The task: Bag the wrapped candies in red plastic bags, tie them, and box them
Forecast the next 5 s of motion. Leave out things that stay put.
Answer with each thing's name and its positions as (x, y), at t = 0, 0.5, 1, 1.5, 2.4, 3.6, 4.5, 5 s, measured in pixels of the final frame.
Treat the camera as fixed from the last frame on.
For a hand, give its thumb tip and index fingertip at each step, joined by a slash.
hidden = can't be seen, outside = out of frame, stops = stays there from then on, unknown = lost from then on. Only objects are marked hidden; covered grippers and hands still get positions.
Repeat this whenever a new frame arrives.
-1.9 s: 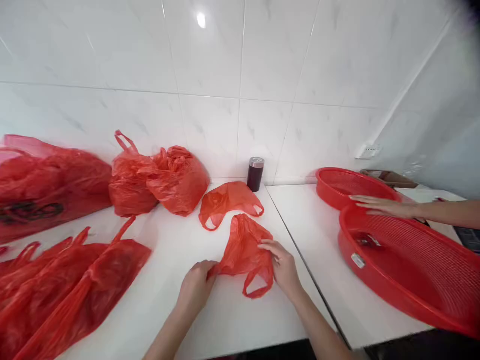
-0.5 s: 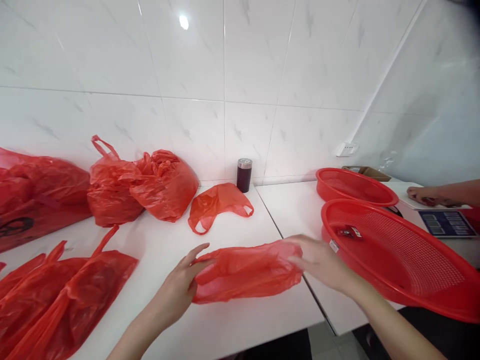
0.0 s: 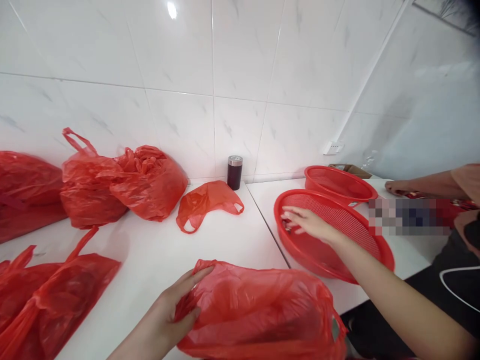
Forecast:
red plastic bag: (259, 312) (255, 312) (256, 310) (245, 297) (212, 282) (182, 272) (189, 270) (176, 279)
wrapped candies: (289, 224) (280, 220) (274, 217) (282, 209) (229, 273) hidden hidden hidden
left hand: (199, 310)/(212, 266) (194, 322)/(209, 275) (199, 311)/(210, 272) (194, 301)/(199, 261) (161, 293)/(155, 279) (193, 213)/(196, 235) (173, 241)/(181, 233) (150, 265)/(160, 267)

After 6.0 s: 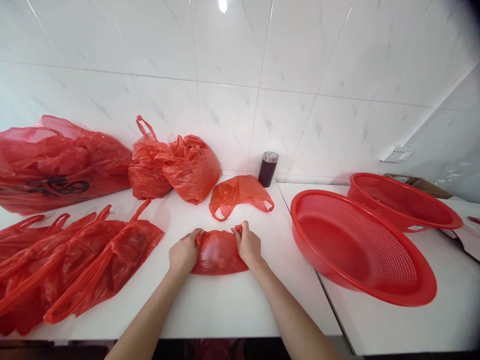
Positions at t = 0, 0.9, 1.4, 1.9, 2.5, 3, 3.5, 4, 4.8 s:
red plastic bag: (218, 252) (221, 262) (220, 261) (208, 256) (220, 253) (153, 260) (129, 269) (116, 265) outside
left hand: (195, 239)/(202, 235) (209, 252)/(210, 235) (202, 256)/(208, 238) (178, 242)/(180, 262) (206, 246)/(209, 235) (135, 243)/(135, 239) (165, 263)/(162, 249) (145, 273)/(151, 262) outside
right hand: (235, 229)/(238, 231) (230, 250)/(238, 241) (237, 242)/(241, 238) (237, 245)/(242, 240) (237, 240)/(242, 233) (241, 234)/(243, 230) (240, 235)/(242, 234) (238, 236)/(240, 236) (160, 281)/(167, 275)

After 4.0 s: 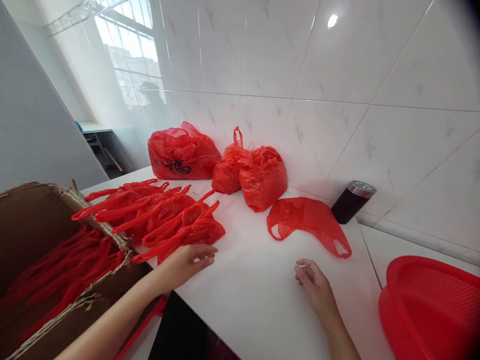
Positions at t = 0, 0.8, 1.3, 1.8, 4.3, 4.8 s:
red plastic bag: (195, 235) (123, 215) (51, 276) hidden hidden hidden
left hand: (210, 252)/(214, 245) (98, 202)/(118, 202) (21, 295)/(15, 296) (36, 250)/(25, 254) unknown
right hand: (296, 265)/(296, 265) (216, 266)/(222, 263) (122, 283)/(123, 263) (122, 286)/(120, 264) (121, 289)/(119, 263) (122, 282)/(118, 263)

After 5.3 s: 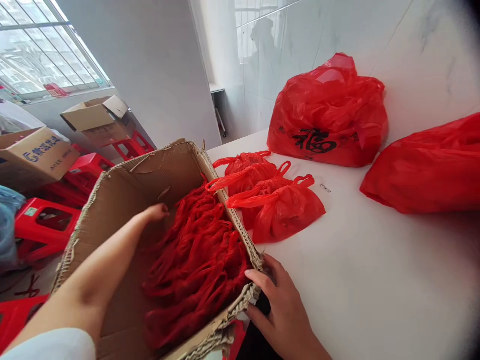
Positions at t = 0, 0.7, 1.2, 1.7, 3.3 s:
tied red candy bag: (289, 212) (300, 185) (163, 194) hidden hidden
tied red candy bag: (264, 198) (264, 198) (264, 198) (264, 198) (177, 222)
right hand: (248, 302)/(246, 274) (249, 308)/(246, 276) (251, 302)/(246, 274) (251, 301)/(245, 274) (259, 278)/(260, 257)

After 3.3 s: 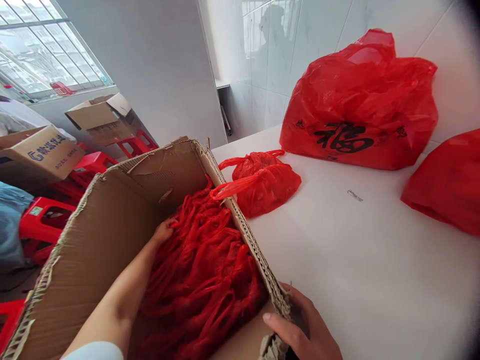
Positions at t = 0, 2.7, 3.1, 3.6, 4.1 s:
tied red candy bag: (253, 164) (253, 164) (261, 173) (152, 174) (175, 221)
left hand: (174, 230)/(179, 227) (189, 186)/(187, 183) (264, 157)/(259, 154) (155, 163)/(151, 160) (174, 214)/(172, 212)

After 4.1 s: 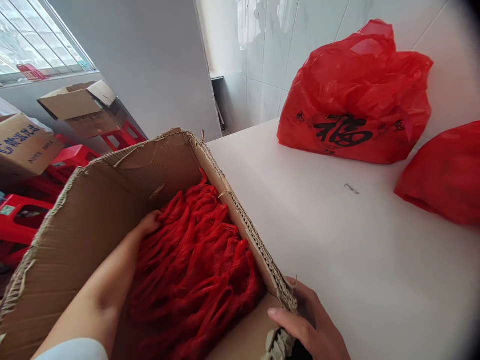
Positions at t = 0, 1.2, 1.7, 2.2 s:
left hand: (165, 210)/(163, 208) outside unknown

